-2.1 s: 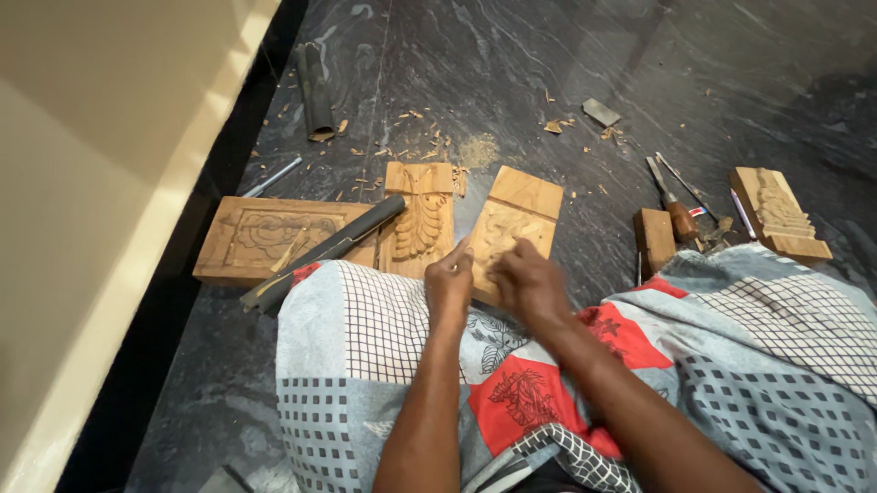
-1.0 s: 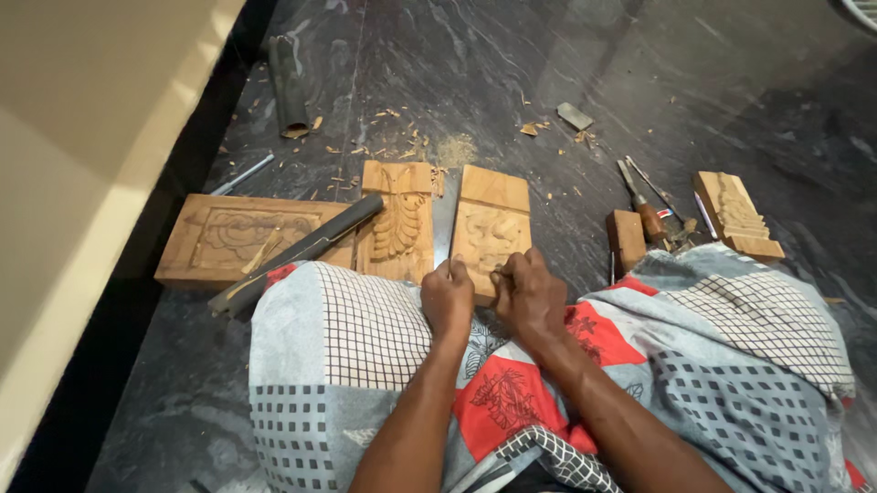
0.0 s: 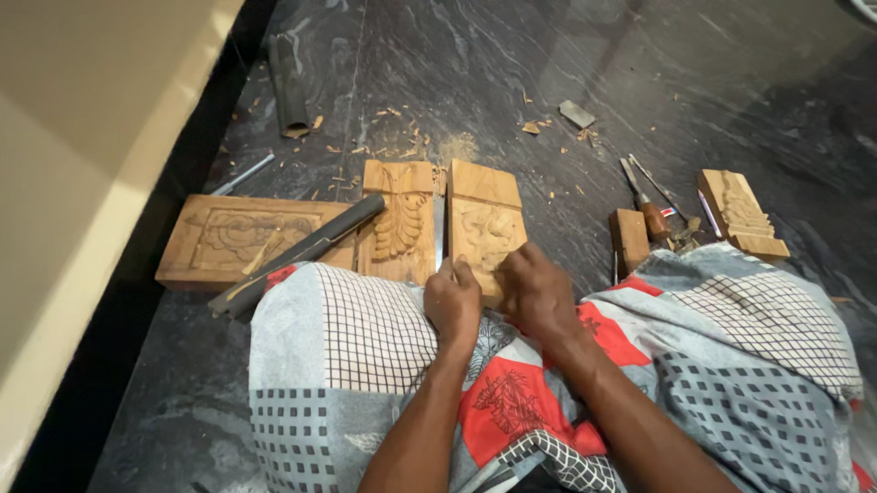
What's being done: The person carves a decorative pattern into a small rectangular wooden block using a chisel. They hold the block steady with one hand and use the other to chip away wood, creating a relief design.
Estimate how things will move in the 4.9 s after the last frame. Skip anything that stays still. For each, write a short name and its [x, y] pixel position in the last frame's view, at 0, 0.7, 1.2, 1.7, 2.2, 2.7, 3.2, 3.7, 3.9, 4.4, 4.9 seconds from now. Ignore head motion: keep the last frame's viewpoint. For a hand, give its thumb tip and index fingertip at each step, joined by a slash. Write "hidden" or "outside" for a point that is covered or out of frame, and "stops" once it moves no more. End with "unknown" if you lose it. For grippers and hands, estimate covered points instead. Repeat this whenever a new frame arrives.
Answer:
light wooden block with carved figure relief: [486, 229] [487, 230] [491, 233] [493, 231] [502, 224] [509, 217] stops
small folded piece of sandpaper: [507, 274] [515, 265] [521, 272] [502, 290] [542, 254] [522, 263] [514, 276] [503, 273] [496, 282] [522, 276] [527, 272]
left hand: [461, 258]/[461, 266] [459, 259]/[464, 269] [461, 255]/[460, 265] [462, 260]/[458, 266] [476, 283]/[474, 263] [515, 285]/[505, 256] [499, 268]/[508, 268] [492, 279]/[495, 272] [494, 282]/[494, 288] [500, 287]/[507, 273] [503, 281]/[509, 278]
right hand: [504, 283]/[504, 273] [515, 269]/[520, 268] [514, 274]/[517, 269] [509, 285]/[511, 280] [552, 260]/[544, 237] [522, 270]/[526, 257] [531, 264]/[519, 265] [527, 277]/[520, 251] [509, 286]/[500, 264] [529, 270]/[526, 257] [540, 263]/[545, 244]

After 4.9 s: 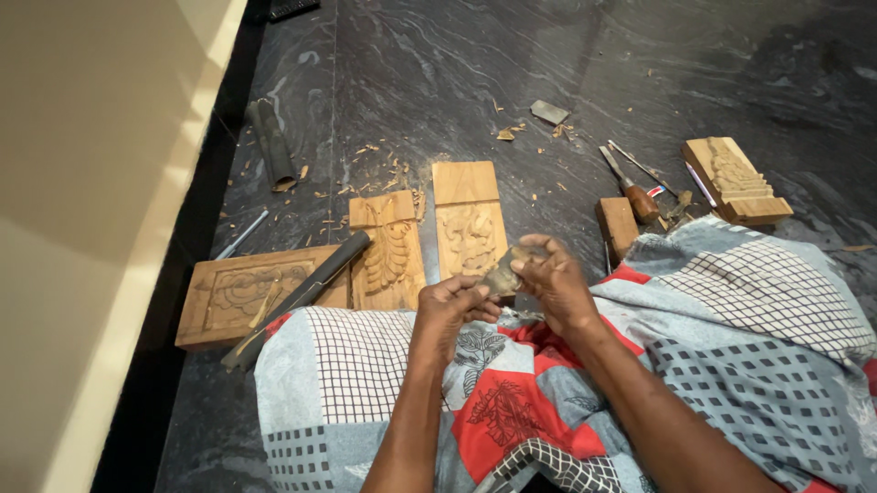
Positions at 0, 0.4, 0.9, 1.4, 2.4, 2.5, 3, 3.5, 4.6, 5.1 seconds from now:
small folded piece of sandpaper: [506, 274] [497, 277] [495, 267] [494, 267] [488, 287] [487, 287] [498, 286] [520, 260] [540, 254] [507, 245]
left hand: [483, 288]/[490, 283] [484, 285]/[488, 279] [480, 284]/[481, 273] [481, 281]/[488, 270] [478, 285]/[477, 273] [473, 284]/[474, 273] [485, 284]/[491, 278] [480, 275]/[491, 283] [491, 292]/[447, 254] [510, 279]/[449, 233]
right hand: [518, 263]/[520, 243] [515, 268]/[500, 263] [499, 278]/[492, 260] [496, 278]/[484, 262] [497, 289]/[494, 295] [494, 288]/[491, 288] [498, 275]/[494, 277] [521, 262]/[512, 253] [527, 255]/[525, 254] [500, 254]/[503, 253]

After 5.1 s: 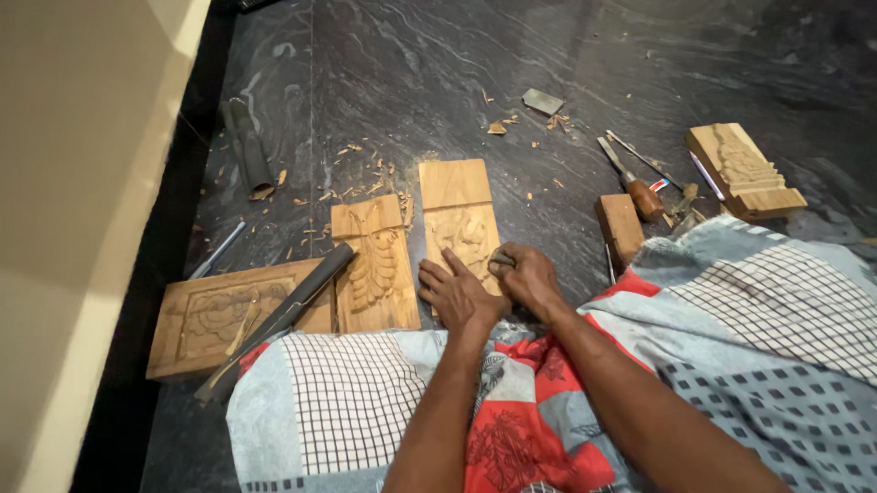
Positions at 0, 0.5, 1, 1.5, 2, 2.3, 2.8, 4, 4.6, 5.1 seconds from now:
left hand: [505, 295]/[438, 248] [499, 287]/[439, 241] [498, 295]/[440, 246] [493, 284]/[438, 240] [492, 272]/[434, 235] [498, 291]/[440, 245] [492, 290]/[439, 247] [514, 294]/[437, 244] [489, 280]/[443, 245] [495, 291]/[445, 247]
right hand: [494, 269]/[497, 266] [496, 263]/[499, 262] [491, 263]/[498, 261] [494, 257]/[501, 256] stops

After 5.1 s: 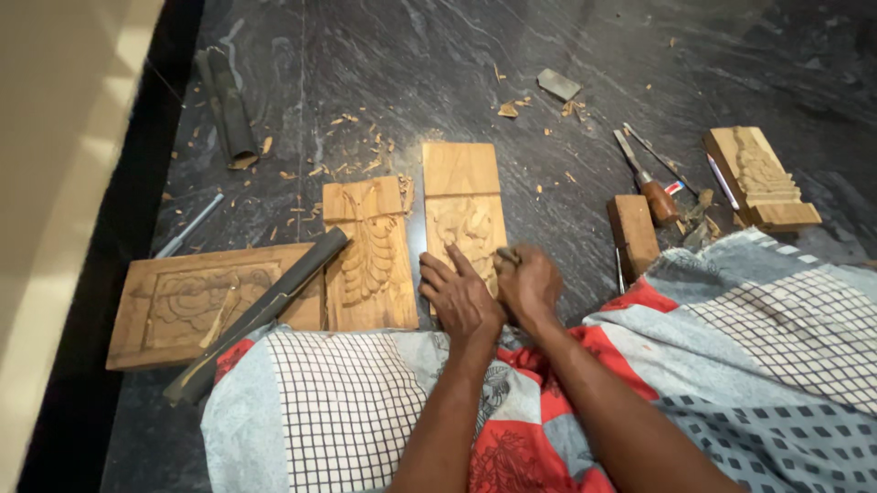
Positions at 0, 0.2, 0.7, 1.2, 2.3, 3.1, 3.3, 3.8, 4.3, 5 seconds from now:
small folded piece of sandpaper: [507, 255] [505, 252] [507, 259] [505, 264] [500, 260] [506, 253] [513, 248] [499, 258] [506, 253] [494, 267]
left hand: [497, 298]/[445, 247] [494, 288]/[442, 242] [497, 300]/[442, 245] [491, 287]/[441, 239] [508, 323]/[444, 247] [510, 322]/[443, 246] [515, 321]/[445, 245] [514, 324]/[446, 246] [513, 319]/[446, 245] [510, 299]/[444, 243]

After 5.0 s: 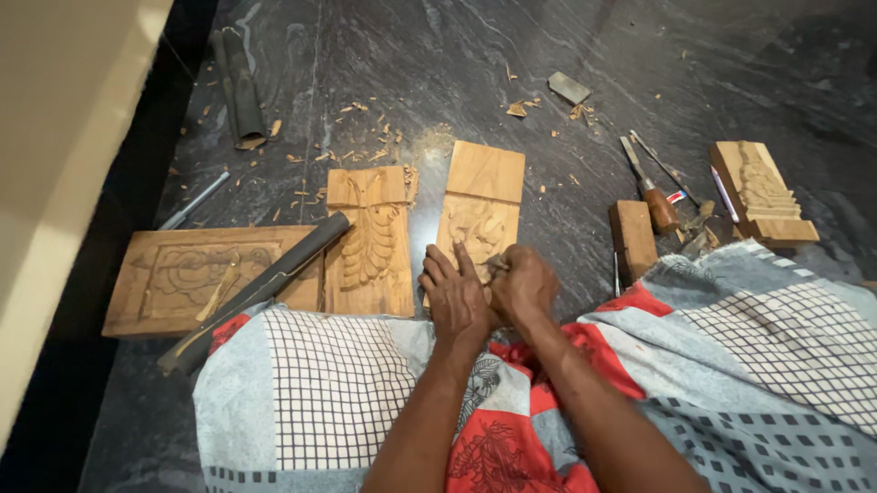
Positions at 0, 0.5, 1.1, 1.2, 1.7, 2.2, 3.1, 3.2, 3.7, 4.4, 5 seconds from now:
small folded piece of sandpaper: [497, 263] [503, 267] [505, 257] [504, 260] [503, 257] [502, 254] [512, 262] [512, 252] [508, 259] [501, 270] [495, 270]
left hand: [511, 295]/[451, 235] [490, 277]/[452, 230] [477, 278]/[450, 230] [477, 286]/[452, 239] [477, 286]/[448, 235] [479, 291]/[447, 236] [500, 307]/[449, 240] [496, 305]/[448, 240] [497, 308]/[448, 242] [484, 288]/[446, 237] [481, 284]/[446, 235]
right hand: [509, 257]/[514, 253] [498, 263]/[506, 261] [500, 261]/[506, 262] [495, 260]/[503, 261] [499, 257]/[506, 256] [496, 261]/[505, 260] [502, 260]/[508, 266] [504, 262]/[511, 264] [501, 264]/[507, 266] [498, 273]/[503, 271] [500, 276]/[500, 269]

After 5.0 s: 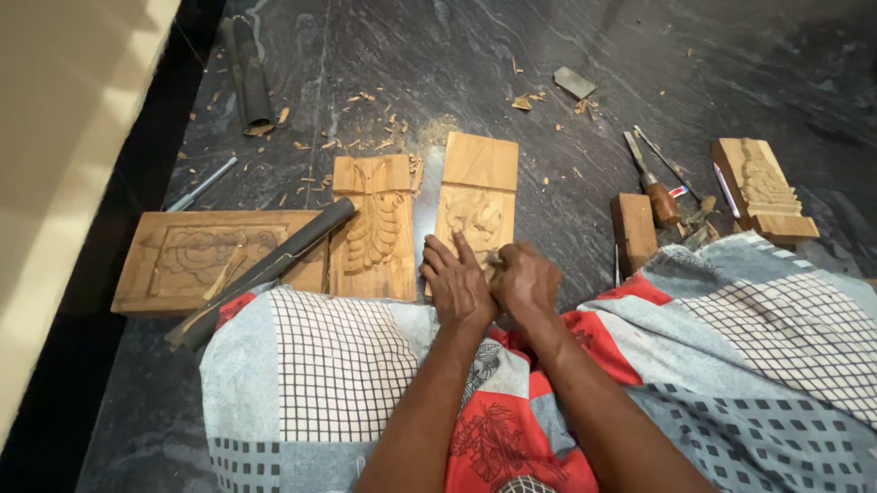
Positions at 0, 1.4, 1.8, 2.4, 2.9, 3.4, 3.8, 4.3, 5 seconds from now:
light wooden block with carved figure relief: [476, 215] [482, 214] [477, 220] [482, 228] [488, 223] [484, 222] [484, 215] [484, 199] [473, 180]
small folded piece of sandpaper: [496, 259] [506, 254] [525, 247] [535, 252] [548, 253] [549, 252] [564, 241] [555, 227] [546, 205]
left hand: [482, 273]/[449, 224] [497, 285]/[453, 223] [514, 309]/[443, 235] [504, 319]/[450, 267] [518, 316]/[497, 305] [505, 316]/[488, 283] [509, 316]/[505, 312] [512, 305]/[521, 208] [506, 275]/[514, 168]
right hand: [502, 265]/[501, 258] [502, 260]/[505, 252] [516, 252]/[517, 256] [523, 257]/[522, 261] [544, 260]/[552, 254] [544, 257]/[551, 263] [559, 242]/[558, 240] [546, 234]/[548, 230] [542, 210]/[546, 209]

